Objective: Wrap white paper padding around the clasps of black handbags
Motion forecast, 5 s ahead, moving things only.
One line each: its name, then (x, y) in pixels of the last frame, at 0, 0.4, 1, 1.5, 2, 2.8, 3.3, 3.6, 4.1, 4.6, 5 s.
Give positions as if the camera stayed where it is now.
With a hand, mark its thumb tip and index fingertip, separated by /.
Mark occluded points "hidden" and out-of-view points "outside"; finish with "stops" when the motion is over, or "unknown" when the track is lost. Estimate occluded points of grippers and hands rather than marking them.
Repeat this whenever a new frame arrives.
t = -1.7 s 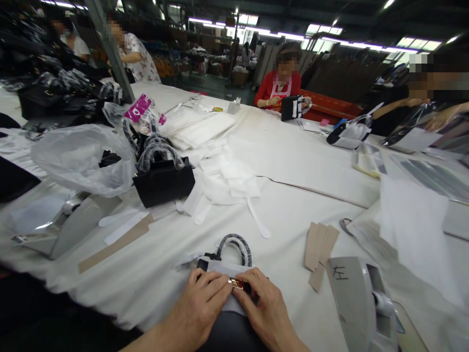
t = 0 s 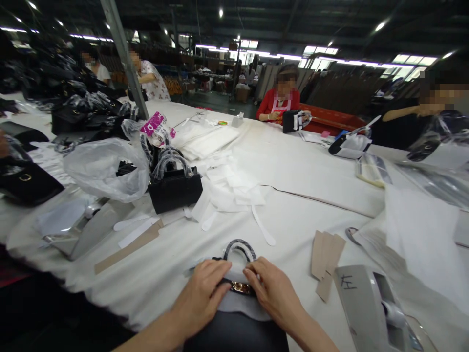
white paper padding: (239, 291) (241, 298) (242, 292) (243, 288) (248, 288) (245, 291) (240, 290) (242, 291) (243, 292) (243, 288) (244, 286)
piece of clear tape: hidden hidden hidden hidden hidden hidden hidden hidden outside (336, 339) (256, 276)
left hand: (228, 285)/(235, 267) (242, 295)/(238, 281) (239, 324)/(246, 286) (236, 281)/(240, 290) (238, 278)/(248, 277) (230, 297)/(256, 288) (219, 293)/(250, 294) (220, 293)/(250, 295) (216, 295)/(249, 295) (229, 293)/(253, 288) (230, 293)/(253, 285)
right hand: (245, 272)/(244, 277) (246, 282)/(245, 288) (252, 301)/(241, 290) (254, 283)/(247, 294) (251, 283)/(250, 286) (258, 288)/(252, 287) outside outside outside unknown

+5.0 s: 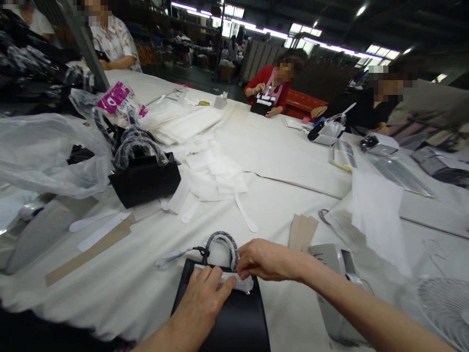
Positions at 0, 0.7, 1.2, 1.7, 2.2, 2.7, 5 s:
black handbag with gold clasp: (224, 308) (222, 302) (223, 301) (219, 305) (207, 302) (204, 300) (219, 315)
white paper padding: (226, 279) (226, 277) (227, 278) (216, 275) (207, 277) (204, 273) (219, 282)
left hand: (211, 287)/(235, 276) (210, 287)/(231, 277) (211, 286)/(231, 278) (209, 278)/(214, 271) (201, 280)/(209, 280) (194, 270)/(193, 277) (183, 293)/(207, 277)
right hand: (244, 273)/(243, 281) (235, 276)/(239, 269) (241, 260)/(245, 269) (218, 284)/(213, 271) (212, 278)/(206, 280) (212, 278)/(203, 273) outside

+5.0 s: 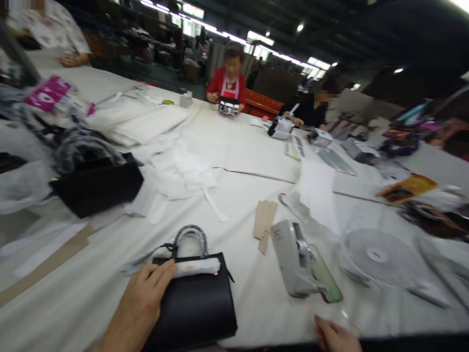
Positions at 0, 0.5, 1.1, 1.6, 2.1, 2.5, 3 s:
black handbag with gold clasp: (191, 296) (184, 296) (179, 289) (180, 284) (180, 280) (181, 280) (177, 278)
white paper padding: (191, 267) (187, 265) (185, 263) (186, 262) (186, 260) (186, 260) (174, 262)
piece of clear tape: (344, 317) (194, 252) (171, 257) (170, 258) (173, 257) (173, 259) hidden
left hand: (153, 286)/(178, 265) (164, 268)/(178, 261) (167, 265)/(176, 262) (165, 265)/(173, 263) (162, 266)/(178, 255) (162, 263)/(175, 263) (161, 266)/(174, 261)
right hand: (314, 312)/(319, 329) (194, 248)/(198, 257) (174, 254)/(176, 261) (174, 256)/(174, 259) (175, 258)/(177, 258) (174, 257)/(181, 250) (170, 255)/(176, 264)

